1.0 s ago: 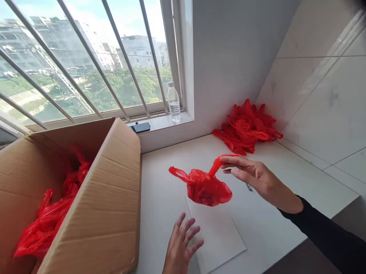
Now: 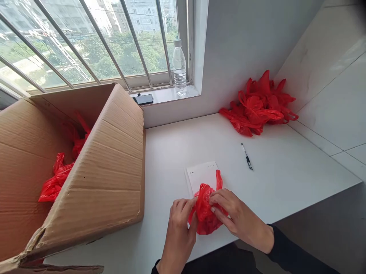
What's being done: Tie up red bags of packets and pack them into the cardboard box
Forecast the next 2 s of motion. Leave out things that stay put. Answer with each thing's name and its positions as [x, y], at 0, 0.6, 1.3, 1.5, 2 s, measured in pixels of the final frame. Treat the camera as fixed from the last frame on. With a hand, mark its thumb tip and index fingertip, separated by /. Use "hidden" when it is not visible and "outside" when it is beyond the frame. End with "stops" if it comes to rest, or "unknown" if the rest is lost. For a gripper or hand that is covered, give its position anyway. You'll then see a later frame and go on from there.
left hand: [194, 211]/[202, 199] [194, 219]/[198, 208] [188, 216]/[189, 213] [175, 207]/[174, 206] [195, 208]/[199, 208]
right hand: [216, 207]/[209, 207] [221, 209]/[212, 209] [217, 204]/[218, 208] [230, 199]/[230, 204] [219, 205]/[220, 209]

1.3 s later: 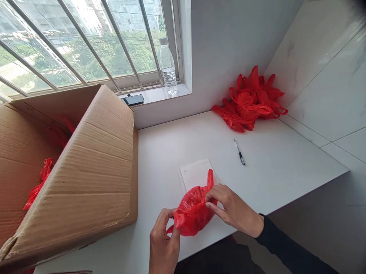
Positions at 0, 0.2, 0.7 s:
left hand: [180, 217]/[181, 214] [166, 209]/[166, 207] [186, 209]/[191, 208]
right hand: [209, 203]/[209, 207] [221, 197]/[221, 202] [210, 204]/[211, 208]

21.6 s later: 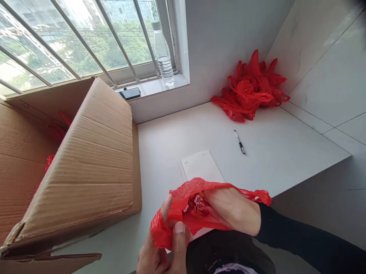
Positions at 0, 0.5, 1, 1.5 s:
red plastic bag of packets: [197, 209] [195, 208] [202, 202] [216, 192]

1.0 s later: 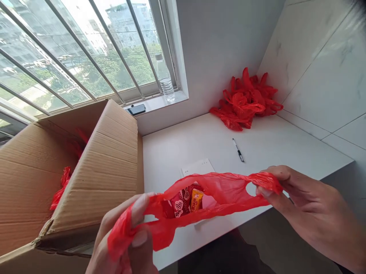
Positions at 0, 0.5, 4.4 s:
red plastic bag of packets: [192, 202] [203, 194] [194, 191]
left hand: [142, 218]/[144, 203] [167, 178]/[175, 184] unknown
right hand: [262, 189]/[258, 188] [240, 162]/[237, 167] [184, 216]/[174, 195]

